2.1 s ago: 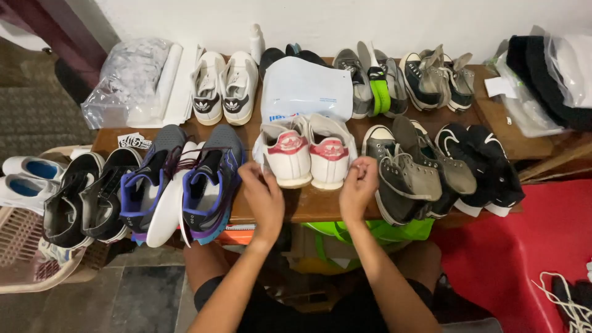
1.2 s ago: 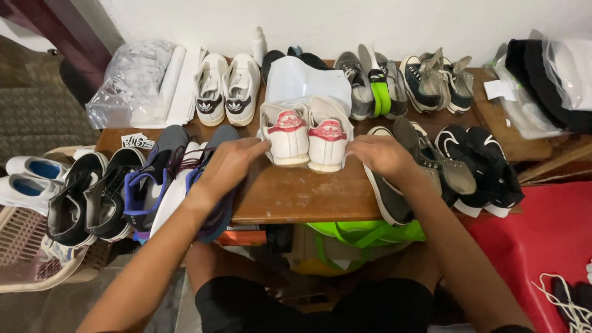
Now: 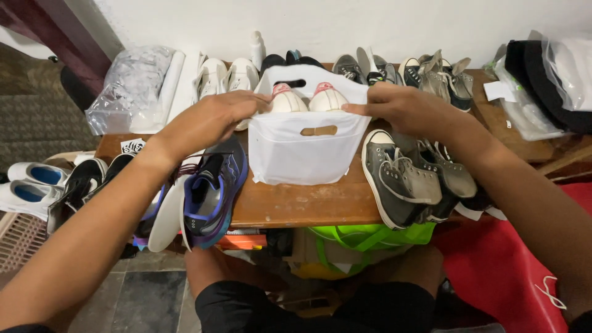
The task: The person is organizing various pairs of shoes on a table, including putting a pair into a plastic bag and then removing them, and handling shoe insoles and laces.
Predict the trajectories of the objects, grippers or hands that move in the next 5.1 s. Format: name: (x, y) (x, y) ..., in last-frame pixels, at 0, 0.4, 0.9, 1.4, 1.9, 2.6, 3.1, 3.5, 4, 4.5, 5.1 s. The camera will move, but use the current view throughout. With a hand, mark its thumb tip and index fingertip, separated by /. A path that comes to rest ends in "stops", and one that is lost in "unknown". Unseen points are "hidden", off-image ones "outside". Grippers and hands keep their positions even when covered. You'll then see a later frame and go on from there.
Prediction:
white plastic bag with blue lettering: (305, 134) (309, 120) (306, 166) (310, 173) (309, 176) (310, 185) (313, 179) (312, 183) (309, 185) (305, 187) (305, 190)
white sneaker with red heel tab: (287, 100) (285, 95) (300, 193) hidden hidden hidden hidden hidden hidden hidden hidden
white sneaker with red heel tab: (327, 99) (330, 94) (326, 201) hidden hidden hidden hidden hidden hidden hidden hidden
left hand: (247, 111)/(258, 120) (251, 108)/(245, 107) (288, 208)/(286, 205) (287, 238)/(274, 232) (294, 206)/(286, 216) (292, 234)/(282, 215) (291, 246)/(319, 229) (305, 244)/(313, 226) (310, 253)/(314, 254) (305, 258)/(310, 258) (301, 266)/(311, 264)
right hand: (370, 110)/(357, 113) (390, 109)/(372, 107) (340, 225)/(339, 208) (341, 242)/(350, 230) (340, 190)/(335, 207) (336, 222)/(339, 221) (329, 245)/(322, 220) (319, 250)/(322, 250) (310, 231)/(285, 223) (295, 211)/(281, 206) (289, 206)/(272, 197)

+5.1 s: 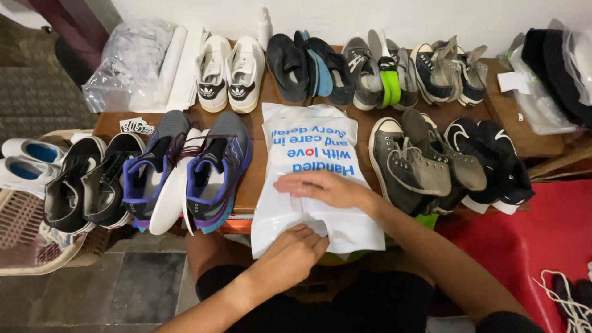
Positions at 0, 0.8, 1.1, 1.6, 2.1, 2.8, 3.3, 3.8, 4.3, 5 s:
white plastic bag with blue lettering: (313, 176) (313, 173) (314, 180) (316, 183) (315, 181) (315, 187) stops
left hand: (305, 253)/(316, 251) (310, 251)/(326, 246) (285, 176)/(262, 178) (304, 183)/(293, 202) (292, 190)/(289, 204) (264, 213)/(256, 220) (308, 280)/(318, 243) (301, 219)/(303, 194) (163, 96)/(165, 95) (145, 135)/(147, 123)
right hand: (295, 192)/(278, 182) (292, 189)/(277, 186) (343, 163)/(368, 153) (334, 191)/(333, 203) (344, 192)/(341, 201) (366, 211)/(374, 213) (328, 294)/(324, 241) (325, 200)/(318, 175) (279, 192)/(278, 153) (282, 194)/(279, 153)

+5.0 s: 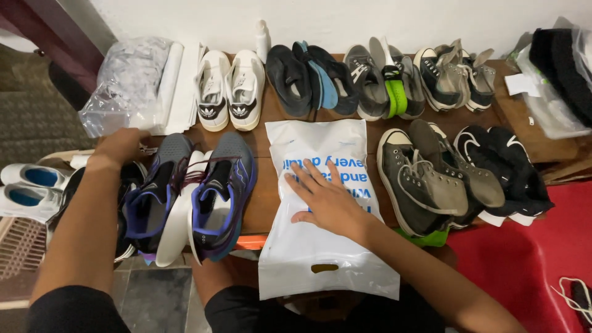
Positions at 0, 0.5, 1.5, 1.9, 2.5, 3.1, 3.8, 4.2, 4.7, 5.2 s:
white plastic bag with blue lettering: (326, 207) (326, 207) (326, 207) (326, 207) (326, 207) (326, 207) (326, 207) (323, 207) (323, 208) (322, 193)
small black and white sticker: hidden hidden hidden (134, 142) (136, 145) (138, 144) (289, 166) (326, 174) (329, 180) (358, 210)
left hand: (147, 159)/(148, 146) (149, 158)/(147, 151) (140, 148)/(144, 146) (135, 140)/(136, 138) (137, 149)/(130, 142) (134, 148)/(130, 140) (288, 163)/(291, 159) (325, 307)/(337, 271) (329, 286)/(329, 285) (335, 182)/(340, 176)
right hand: (292, 218)/(287, 176) (292, 218)/(287, 176) (294, 220)/(287, 176) (293, 220)/(286, 176) (292, 221)/(286, 177) (293, 221)/(287, 176) (296, 165)/(294, 155) (335, 170)/(331, 173) (337, 178)/(335, 183) (387, 214)/(379, 203)

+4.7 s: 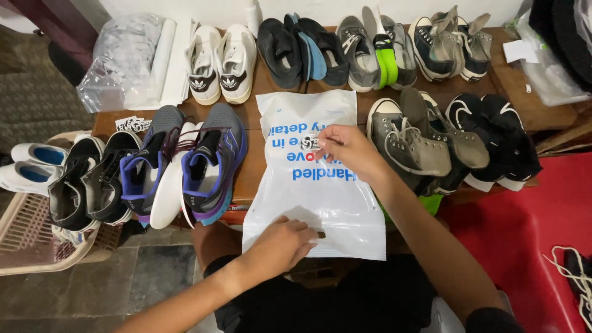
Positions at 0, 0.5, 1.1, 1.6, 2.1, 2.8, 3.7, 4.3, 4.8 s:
white plastic bag with blue lettering: (313, 178) (310, 161) (310, 162) (312, 159) (312, 159) (311, 172) (314, 186) stops
small black and white sticker: (311, 143) (327, 159) (316, 177) (315, 191) (314, 188) hidden hidden hidden hidden
left hand: (311, 244)/(312, 243) (312, 141)/(317, 134) (295, 155)/(313, 158) (280, 160)/(311, 146) (281, 162)/(314, 145) (257, 200)/(245, 188) (262, 235)/(269, 237) (261, 238)/(262, 242) (272, 237)/(278, 239)
right hand: (319, 141)/(317, 147) (354, 162)/(347, 153) (327, 184)/(321, 177) (323, 197)/(312, 187) (332, 256)/(331, 210) (360, 239)/(366, 244) (381, 227)/(378, 230) (384, 230)/(387, 234) (364, 274)/(331, 247)

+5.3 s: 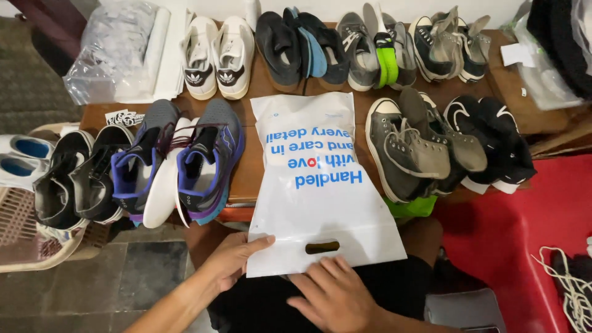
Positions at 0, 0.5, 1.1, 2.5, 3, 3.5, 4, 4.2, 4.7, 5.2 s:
left hand: (274, 238)/(276, 243) (276, 240)/(280, 238) (269, 239)/(275, 239) (273, 237)/(273, 232) (254, 235)/(255, 237) (253, 238)/(256, 239) (273, 236)/(281, 236) (276, 238)/(282, 238) (274, 238)/(276, 236) (270, 239)/(272, 237)
right hand: (289, 299)/(293, 279) (278, 242)/(279, 243) (308, 238)/(304, 235) (360, 235)/(353, 225) (376, 230)/(377, 234) (308, 257)/(302, 251) (285, 294)/(284, 239) (290, 245)/(286, 243) (305, 240)/(300, 236) (380, 238)/(375, 233)

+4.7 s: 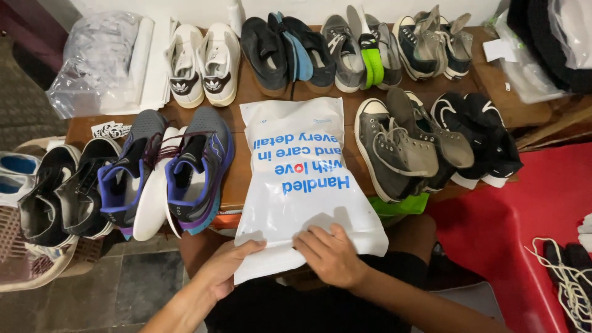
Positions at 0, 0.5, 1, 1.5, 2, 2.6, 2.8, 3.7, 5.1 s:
white plastic bag with blue lettering: (303, 188) (300, 189) (299, 187) (290, 187) (281, 185) (261, 119) (271, 116) (301, 131) (297, 139)
left hand: (266, 244)/(268, 241) (261, 245)/(264, 242) (244, 230)/(247, 226) (265, 222)/(275, 223) (255, 216)/(248, 206) (225, 79)/(216, 90) (249, 45)/(225, 51) (272, 77)/(258, 53) (296, 161)/(265, 136)
right hand: (296, 243)/(292, 240) (371, 238)/(366, 233) (376, 247)/(373, 246) (319, 281)/(318, 276) (295, 107)/(305, 117) (330, 150)/(323, 154) (322, 182)/(318, 185) (352, 181)/(352, 179) (326, 151)/(340, 135)

